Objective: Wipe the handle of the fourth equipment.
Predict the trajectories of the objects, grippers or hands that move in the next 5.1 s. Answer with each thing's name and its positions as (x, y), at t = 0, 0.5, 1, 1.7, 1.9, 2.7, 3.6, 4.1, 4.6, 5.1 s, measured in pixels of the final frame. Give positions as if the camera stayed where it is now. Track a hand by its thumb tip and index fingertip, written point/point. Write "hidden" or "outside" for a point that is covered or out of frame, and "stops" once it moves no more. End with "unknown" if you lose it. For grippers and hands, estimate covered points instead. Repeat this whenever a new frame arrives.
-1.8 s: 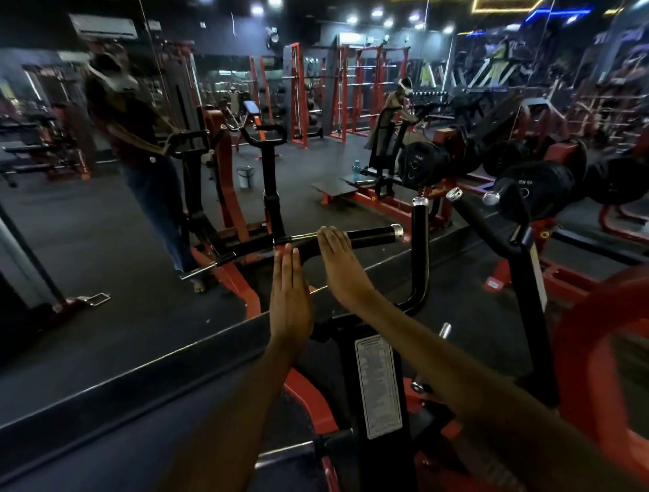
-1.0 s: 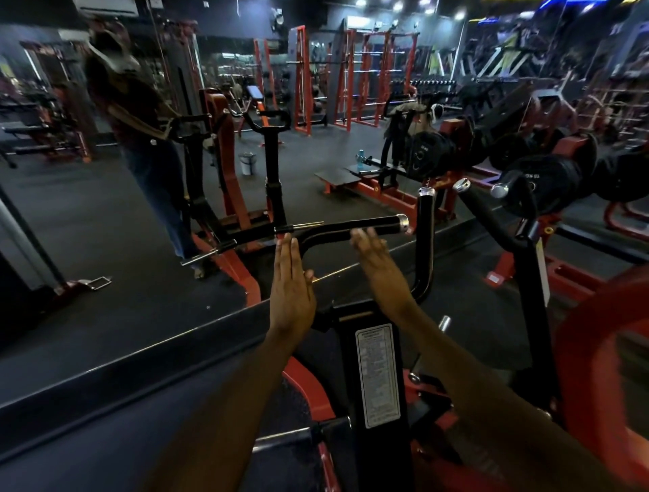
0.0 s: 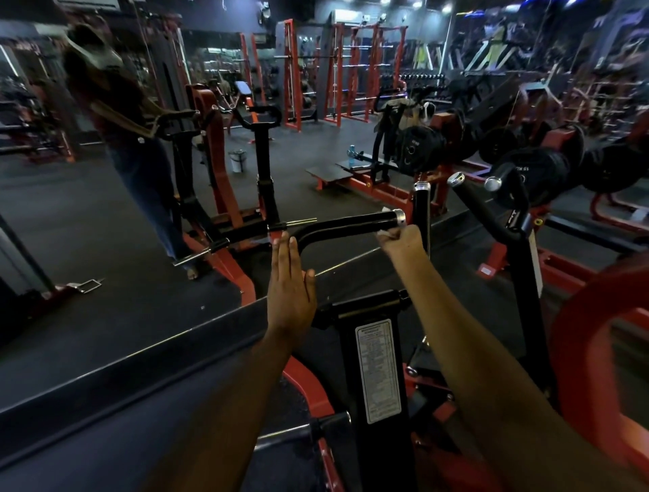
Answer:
small white wipe: (386, 231) (393, 211) (379, 223) (360, 239) (323, 252) (214, 449) (166, 364) (216, 288) (259, 259) (279, 262)
left hand: (310, 267)/(289, 238) (310, 268)/(289, 239) (309, 266)/(287, 241) (310, 268)/(288, 241) (311, 270)/(288, 243) outside (111, 386)/(111, 376) (167, 278)/(175, 270) (229, 245)/(243, 245) (275, 239)/(290, 240)
right hand: (395, 236)/(388, 218) (403, 219)/(397, 198) (322, 218)/(322, 225) (361, 240)/(361, 226) (327, 262)/(327, 251) (219, 452)/(231, 440) (169, 363)/(174, 366) (220, 292)/(219, 291) (259, 261)/(257, 265) (276, 261)/(282, 265)

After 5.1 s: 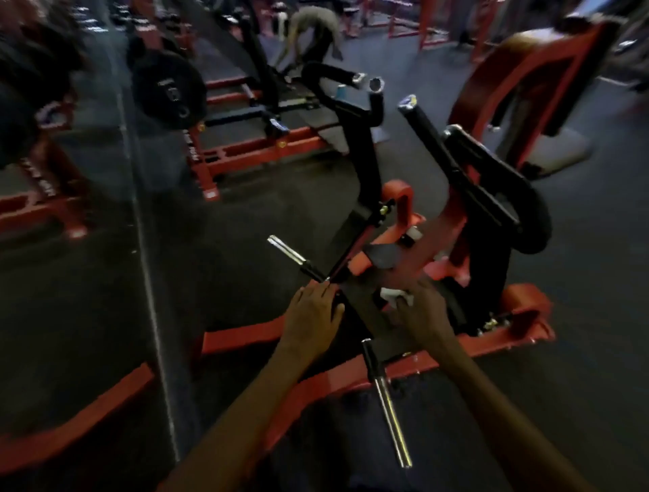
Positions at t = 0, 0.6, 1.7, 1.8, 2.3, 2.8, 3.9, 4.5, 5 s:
small white wipe: (396, 296) (518, 246) (498, 173) (521, 196) (543, 219) (548, 251) (485, 213) (498, 227) (504, 231)
left hand: (338, 304)/(331, 287) (434, 195)/(441, 181) (471, 156)/(499, 147) (474, 164)/(509, 156) (470, 160)/(505, 150) (480, 163)/(511, 146) (478, 158)/(518, 151) (482, 162)/(519, 148) (484, 161)/(521, 150)
right hand: (398, 298)/(399, 294) (508, 257)/(515, 240) (505, 209)/(502, 165) (522, 232)/(532, 185) (531, 236)/(565, 217) (524, 254)/(546, 245) (491, 217)/(489, 208) (493, 240)/(493, 227) (505, 229)/(517, 226)

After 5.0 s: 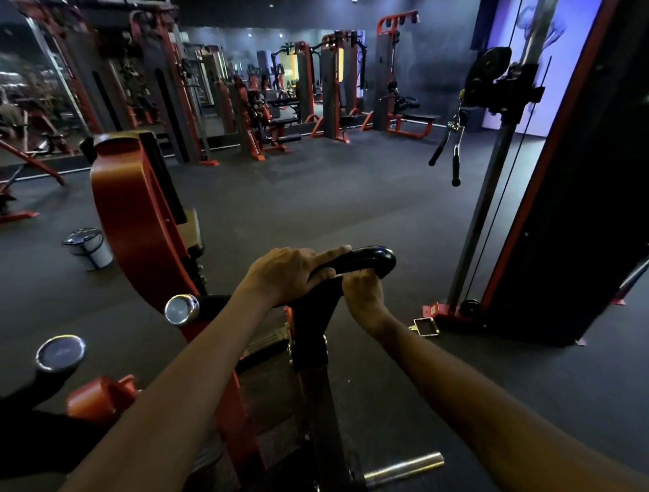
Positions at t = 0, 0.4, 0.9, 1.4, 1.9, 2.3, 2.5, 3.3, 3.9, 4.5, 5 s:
small white wipe: (352, 286) (350, 284) (358, 296) (350, 292) (341, 287) (361, 289) (370, 290) (380, 293) (388, 294) (489, 227) (532, 259)
left hand: (333, 264)/(349, 234) (334, 264)/(350, 234) (334, 263)/(349, 232) (334, 261)/(348, 233) (335, 263)/(349, 233) (334, 262)/(348, 232) (334, 261)/(347, 233) (334, 262)/(345, 233) (334, 258)/(338, 241) (442, 221)/(427, 212) (503, 265)/(484, 253)
right hand: (350, 284)/(348, 275) (369, 310)/(352, 286) (365, 291)/(355, 291) (392, 248)/(374, 250) (349, 304)/(342, 286) (347, 300)/(345, 278) (388, 316)/(370, 297) (390, 267)/(382, 260) (394, 294)/(387, 291) (492, 224)/(496, 232) (532, 261)/(536, 261)

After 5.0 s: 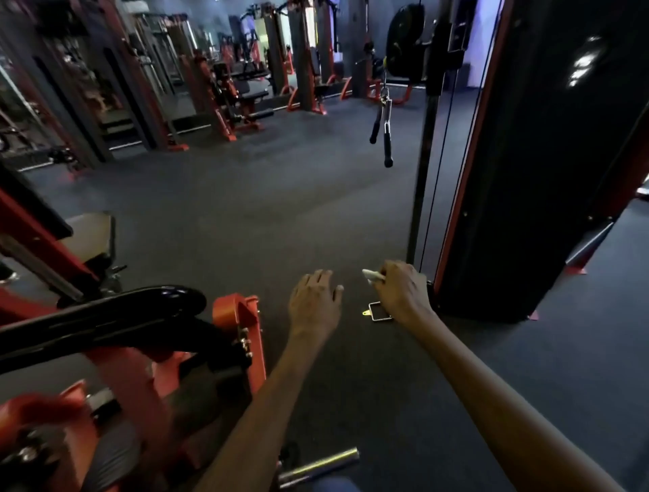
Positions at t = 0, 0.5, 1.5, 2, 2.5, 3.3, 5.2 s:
small white wipe: (373, 275) (364, 213) (228, 195) (139, 214) (30, 225) outside hidden
left hand: (339, 284)/(328, 268) (332, 221)/(320, 217) (227, 207)/(217, 213) (136, 227)/(117, 235) outside outside outside
right hand: (372, 277)/(378, 277) (361, 211)/(369, 214) (229, 192)/(230, 196) (146, 210)/(140, 214) (34, 223)/(27, 227) outside unknown

